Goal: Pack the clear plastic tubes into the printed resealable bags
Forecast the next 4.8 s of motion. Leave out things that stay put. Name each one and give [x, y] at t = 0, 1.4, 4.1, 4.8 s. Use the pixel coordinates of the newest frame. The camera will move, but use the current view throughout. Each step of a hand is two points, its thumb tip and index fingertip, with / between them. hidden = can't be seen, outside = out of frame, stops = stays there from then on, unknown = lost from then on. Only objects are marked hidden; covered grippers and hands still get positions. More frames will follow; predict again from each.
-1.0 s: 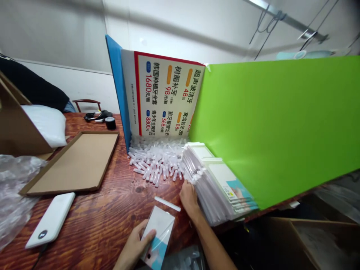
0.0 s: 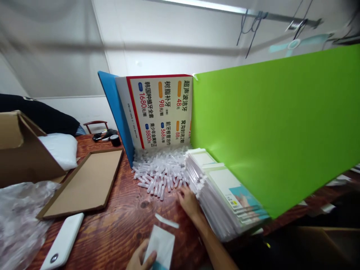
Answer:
printed resealable bag: [160, 246] outside hidden hidden
printed resealable bag: hidden hidden [158, 223] [145, 248]
left hand: [155, 250]/[158, 241] outside [159, 226]/[162, 226] [140, 256]/[144, 234]
right hand: [176, 196]/[174, 196] outside unknown

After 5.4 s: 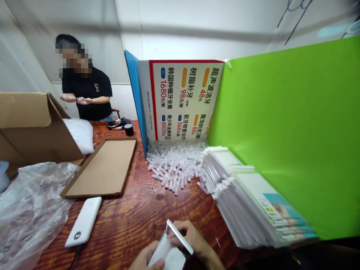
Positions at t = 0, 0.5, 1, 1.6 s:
printed resealable bag: [169, 252] [156, 246] outside outside
left hand: [164, 261]/[170, 249] [151, 241]/[153, 226] outside/[183, 267] outside
right hand: [169, 241]/[171, 240] [178, 192]/[177, 188] [193, 264]/[190, 258] outside

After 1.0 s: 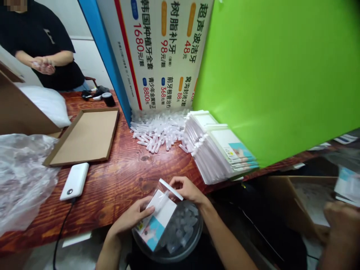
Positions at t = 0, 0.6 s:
printed resealable bag: [157, 216] [148, 220]
left hand: [156, 207]/[162, 198] [150, 219]/[149, 205]
right hand: [167, 194]/[166, 192] [172, 220]/[167, 212]

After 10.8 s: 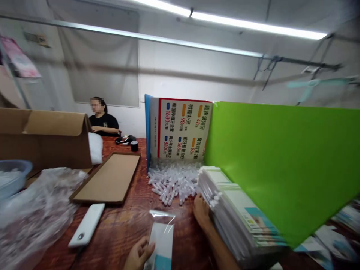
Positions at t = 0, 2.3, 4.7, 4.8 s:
printed resealable bag: [160, 244] outside hidden hidden
printed resealable bag: hidden hidden [218, 223] [190, 224]
printed resealable bag: hidden hidden [203, 223] [175, 222]
left hand: [155, 243]/[156, 249] outside [178, 238]/[187, 239] [179, 226]/[181, 230]
right hand: [197, 200]/[196, 198] [210, 257]/[208, 241] [211, 256]/[203, 251] [183, 258]/[177, 252]

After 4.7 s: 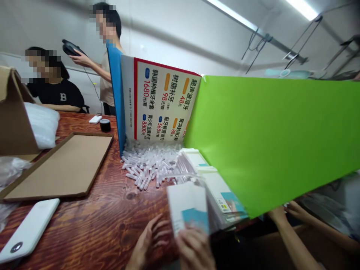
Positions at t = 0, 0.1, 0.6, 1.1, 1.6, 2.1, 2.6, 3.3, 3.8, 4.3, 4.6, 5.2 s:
printed resealable bag: [192, 208] [164, 209] [154, 221] [142, 235] outside outside outside outside [139, 251] [126, 234] [119, 225] [134, 247]
printed resealable bag: [178, 208] [148, 207] [140, 209] [132, 212] stops
clear plastic tube: hidden hidden hidden [153, 208] outside hidden hidden hidden hidden hidden hidden hidden
left hand: [149, 228]/[161, 222] [152, 213]/[155, 214] unknown
right hand: [183, 242]/[175, 240] [154, 246]/[148, 242] [171, 183]/[168, 179] [158, 205]/[154, 201] [161, 265]/[162, 264] outside outside [154, 265]/[151, 264] [145, 260]/[146, 250] [154, 186]/[154, 186] [157, 182]/[155, 180] [147, 226]/[148, 222]

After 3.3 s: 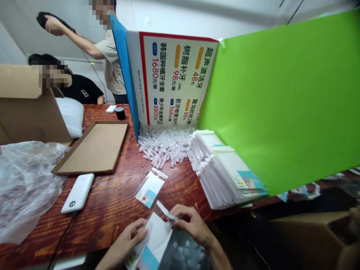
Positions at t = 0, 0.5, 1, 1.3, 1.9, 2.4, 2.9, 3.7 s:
printed resealable bag: [151, 242] [160, 214] [148, 201] [141, 194] [155, 210] [163, 217] [182, 228] [187, 238]
right hand: [173, 224]/[170, 224] [165, 221]/[166, 215] [169, 166]/[170, 166] [172, 162]/[170, 161] [165, 196]/[165, 193] [193, 199]/[179, 204] [206, 225]/[192, 223] [201, 247]/[185, 244]

